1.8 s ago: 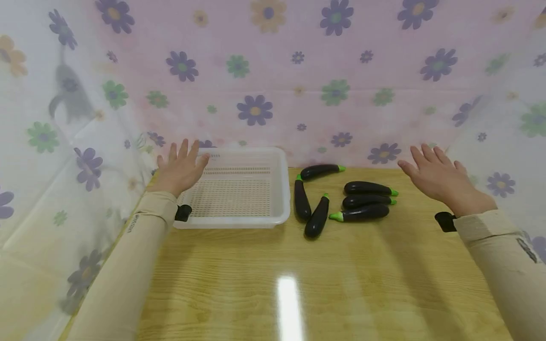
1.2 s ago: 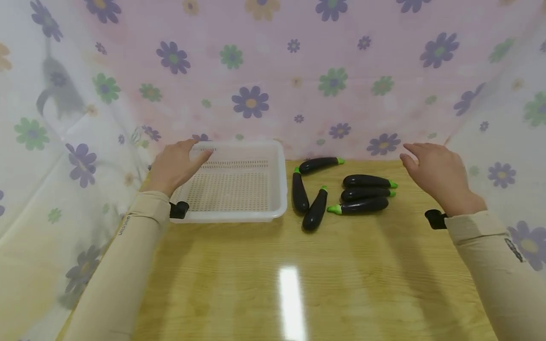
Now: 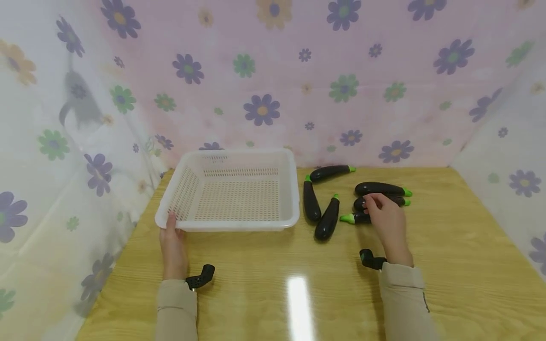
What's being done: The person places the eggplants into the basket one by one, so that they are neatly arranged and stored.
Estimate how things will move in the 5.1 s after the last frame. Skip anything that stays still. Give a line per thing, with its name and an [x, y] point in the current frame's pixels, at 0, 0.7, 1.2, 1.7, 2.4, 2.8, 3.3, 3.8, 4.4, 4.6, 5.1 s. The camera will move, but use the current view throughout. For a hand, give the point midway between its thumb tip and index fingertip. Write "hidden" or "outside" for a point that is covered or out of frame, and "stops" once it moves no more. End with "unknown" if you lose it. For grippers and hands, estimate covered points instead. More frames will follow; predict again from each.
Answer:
white plastic basket: [234, 191] [230, 193] [231, 195] [229, 197] [230, 195] [229, 197] [229, 196] [225, 198] stops
dark eggplant with green stem: [328, 220] [328, 220] [328, 220] [322, 225] [321, 226] [323, 221] [332, 205] [328, 197] [322, 188] [316, 186] [300, 180]
left hand: [175, 210] [172, 215] [164, 213] [167, 215] [167, 214] [167, 215] [168, 216] [159, 220] stops
right hand: [371, 197] [351, 205] [339, 211] [334, 213] [330, 214] [331, 214] [338, 197] [338, 186] [330, 181] [323, 181] [307, 178]

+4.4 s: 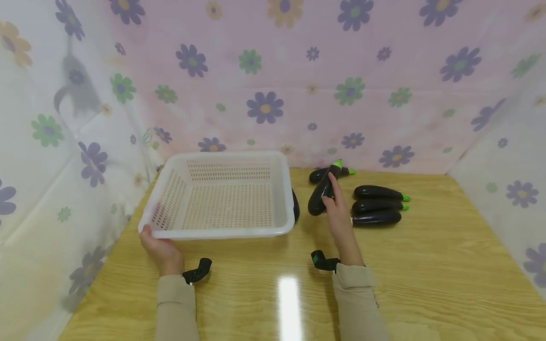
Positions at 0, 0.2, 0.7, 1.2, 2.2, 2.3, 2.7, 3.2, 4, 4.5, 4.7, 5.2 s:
dark eggplant with green stem: [324, 190] [319, 188] [304, 182] [286, 181] [254, 197] [254, 197] [254, 201] [257, 200] [265, 203] [267, 208] stops
right hand: [333, 183] [326, 183] [311, 179] [287, 182] [251, 201] [251, 203] [252, 206] [253, 207] [264, 216] [254, 200] [261, 197] [284, 190]

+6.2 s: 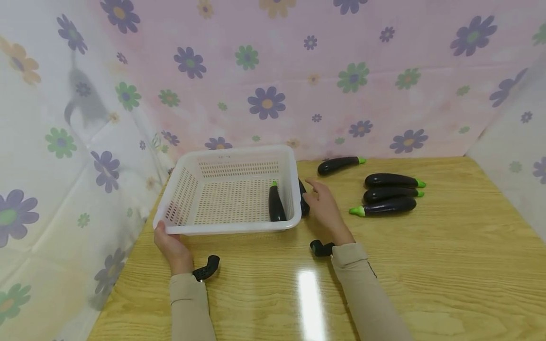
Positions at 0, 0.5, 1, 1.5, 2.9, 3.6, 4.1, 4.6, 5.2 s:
dark eggplant with green stem: [303, 198] [304, 201] [307, 202] [316, 197] [315, 178] [312, 170] [303, 170] [290, 172] [275, 174]
right hand: [311, 186] [302, 197] [311, 196] [321, 194] [324, 174] [323, 167] [311, 167] [293, 174] [277, 174]

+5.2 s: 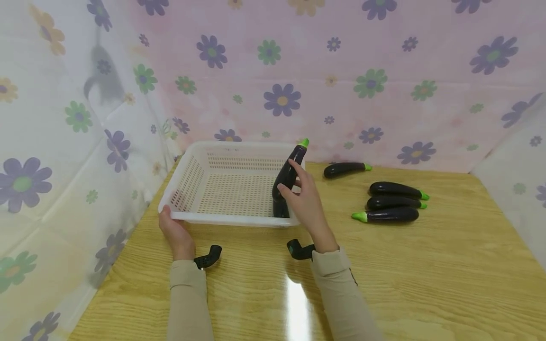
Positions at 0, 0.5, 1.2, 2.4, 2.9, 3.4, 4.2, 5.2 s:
dark eggplant with green stem: [288, 171] [284, 171] [269, 179] [260, 191] [261, 192] [264, 192] [267, 199] [270, 199]
right hand: [289, 172] [283, 170] [267, 181] [258, 195] [259, 195] [261, 194] [261, 202] [264, 195]

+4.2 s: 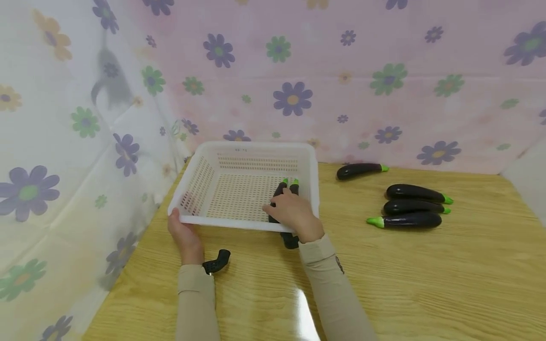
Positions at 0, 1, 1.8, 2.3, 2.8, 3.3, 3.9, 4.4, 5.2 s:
dark eggplant with green stem: [408, 221] [408, 221] [408, 221] [408, 221] [408, 221] [408, 221] [408, 221] [403, 223] [393, 229]
right hand: [271, 206] [273, 199] [307, 229] [355, 219] [400, 213] [425, 217] [430, 216] [422, 222] [403, 230]

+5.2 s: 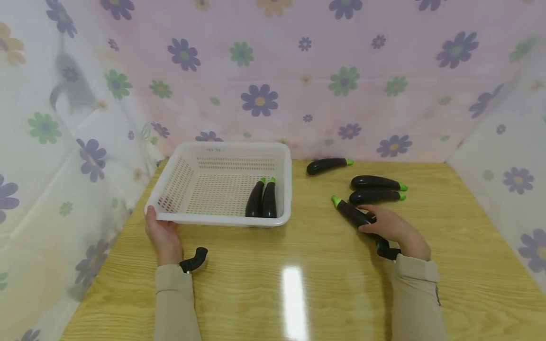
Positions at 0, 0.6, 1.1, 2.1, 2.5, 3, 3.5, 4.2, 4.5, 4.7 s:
dark eggplant with green stem: [355, 217] [358, 207] [365, 195] [354, 180] [342, 180] [335, 173] [335, 166] [345, 168] [337, 171] [332, 171]
right hand: [364, 217] [368, 208] [373, 194] [354, 182] [342, 183] [340, 174] [341, 165] [348, 164] [343, 166] [339, 166]

